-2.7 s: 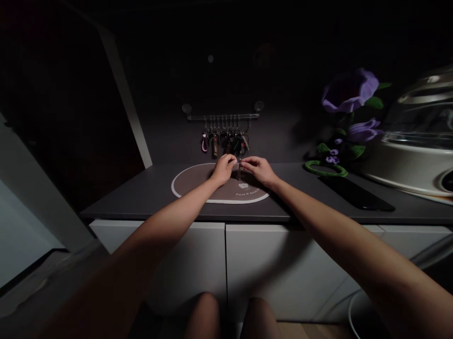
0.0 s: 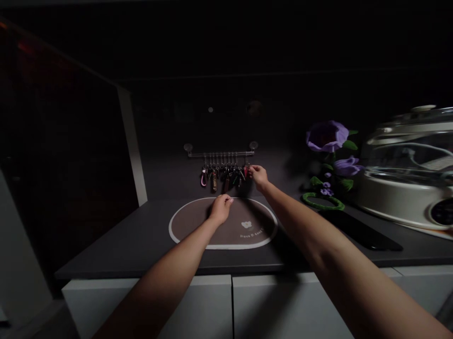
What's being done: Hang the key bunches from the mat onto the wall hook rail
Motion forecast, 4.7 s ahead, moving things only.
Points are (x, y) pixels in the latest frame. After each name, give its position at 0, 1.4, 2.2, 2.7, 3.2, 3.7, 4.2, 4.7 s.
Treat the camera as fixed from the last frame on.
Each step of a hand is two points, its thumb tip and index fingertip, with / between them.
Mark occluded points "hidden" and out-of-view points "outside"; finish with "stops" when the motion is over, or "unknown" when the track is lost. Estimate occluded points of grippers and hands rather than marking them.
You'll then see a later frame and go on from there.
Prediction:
key bunch with pink loop strap: (203, 177) (203, 177) (208, 171) (207, 174) (207, 179) (201, 209) (185, 220) (190, 220)
key bunch with red tag: hidden (241, 175) (243, 167) (248, 158) (240, 180) (231, 207) hidden hidden
key bunch with bronze strap: (214, 181) (214, 181) (221, 181) (224, 167) (214, 194) (189, 224) stops
key bunch with dark green loop: hidden hidden (230, 176) (231, 182) (232, 189) (244, 217) stops
left hand: (231, 199)/(232, 202) (207, 198)/(192, 181) (220, 165)/(217, 170) (216, 153)/(219, 157) (218, 182)/(218, 181) (197, 211)/(206, 203) (193, 172)/(187, 192) (179, 193)/(181, 217)

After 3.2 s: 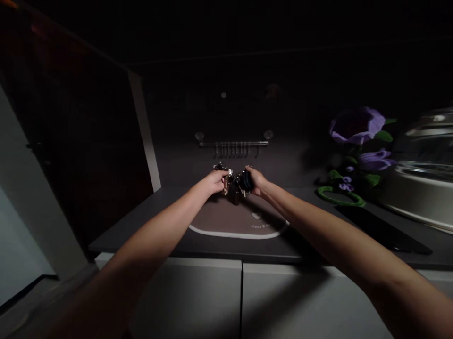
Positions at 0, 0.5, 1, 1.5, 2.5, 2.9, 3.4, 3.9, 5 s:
key bunch with pink loop strap: (219, 169) (214, 200) (199, 210) (203, 209) (211, 209) (211, 210) (211, 204) (206, 194) (209, 195)
key bunch with red tag: (254, 168) (242, 202) stops
key bunch with bronze strap: (226, 185) (201, 213) stops
key bunch with dark green loop: (246, 182) (257, 210) stops
left hand: (230, 173)/(230, 173) (210, 201)/(218, 194) (207, 163)/(201, 183) (192, 182)/(194, 206) (215, 200)/(217, 203) (213, 202)/(215, 203) (211, 195)/(212, 197) (211, 184)/(209, 188) (214, 185)/(212, 187)
right hand: (245, 166)/(242, 170) (259, 191)/(253, 189) (229, 166)/(233, 190) (253, 181)/(250, 205) (226, 190)/(224, 188) (224, 194)/(222, 194) (223, 194)/(221, 194) (223, 189)/(220, 185) (220, 187)/(219, 188)

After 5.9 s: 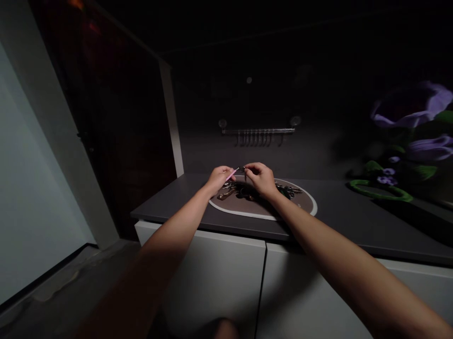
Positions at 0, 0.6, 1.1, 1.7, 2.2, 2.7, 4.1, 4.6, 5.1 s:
key bunch with pink loop strap: (234, 174) (232, 180) (230, 184) (234, 183) (231, 180) (235, 177) (235, 153) stops
left hand: (234, 170)/(235, 174) (238, 173)/(239, 171) (237, 171)/(237, 171) (236, 168)/(234, 169) (235, 165)/(232, 166) (236, 164)/(236, 167) (223, 170)/(226, 173) (223, 172)/(227, 173) (224, 178)/(228, 177)
right hand: (247, 169)/(244, 168) (244, 172)/(241, 171) (241, 171)/(241, 168) (243, 169)/(242, 167) (240, 171)/(239, 171) (241, 164)/(243, 166) (238, 144)/(238, 147) (237, 151)/(241, 150) (241, 170)/(240, 168)

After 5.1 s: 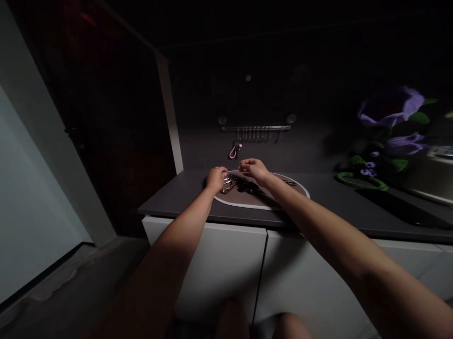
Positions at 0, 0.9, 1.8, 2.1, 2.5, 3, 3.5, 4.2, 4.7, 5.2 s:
small silver key bunch: hidden (228, 182) (231, 174) (233, 170) (234, 168) (236, 168) (242, 170) (244, 150) (243, 141) (242, 142)
left hand: (225, 173)/(229, 172) (224, 179)/(225, 180) (224, 166)/(226, 168) (225, 162)/(226, 165) (227, 161)/(229, 165) (227, 161)/(229, 165) (235, 170)/(236, 173) stops
right hand: (242, 166)/(241, 164) (241, 176)/(238, 175) (241, 174)/(238, 172) (236, 172)/(236, 170) (237, 171)/(239, 170) (242, 167)/(241, 168) (244, 164)/(245, 164) (248, 141)/(249, 144) (246, 135)/(246, 136) (246, 136)/(246, 137)

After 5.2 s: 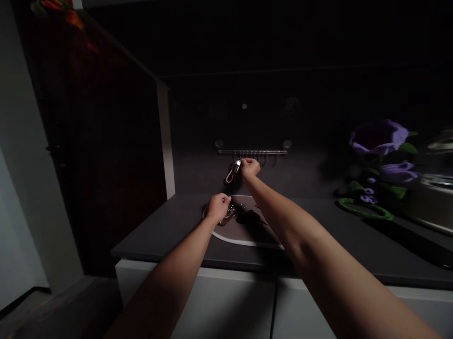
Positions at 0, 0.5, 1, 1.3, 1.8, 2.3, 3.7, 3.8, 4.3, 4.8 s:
left hand: (230, 198)/(231, 202) (230, 198)/(230, 202) (228, 197)/(229, 201) (230, 198)/(231, 200) (235, 208)/(238, 204) (234, 210)/(237, 206) (234, 194)/(230, 194) stops
right hand: (242, 159)/(242, 160) (241, 161)/(241, 161) (242, 165)/(242, 163) (242, 170)/(243, 165) (246, 187)/(245, 182) (247, 200)/(243, 197) (235, 200)/(237, 198) (235, 200)/(238, 198) (238, 196)/(239, 197) (240, 194)/(239, 194)

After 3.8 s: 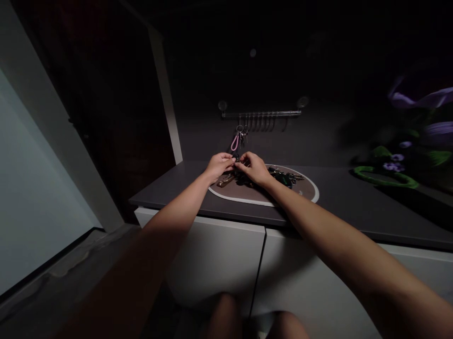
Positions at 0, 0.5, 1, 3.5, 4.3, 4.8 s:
key bunch with black fob: (236, 163) (236, 164) (239, 162) (249, 135) stops
left hand: (237, 159)/(233, 158) (235, 158)/(232, 157) (236, 158)/(234, 157) (236, 166)/(237, 170) stops
right hand: (237, 164)/(240, 162) (240, 161)/(241, 161) (243, 158)/(242, 158) (251, 122)/(250, 125) (251, 132)/(251, 129) (250, 140)/(249, 137)

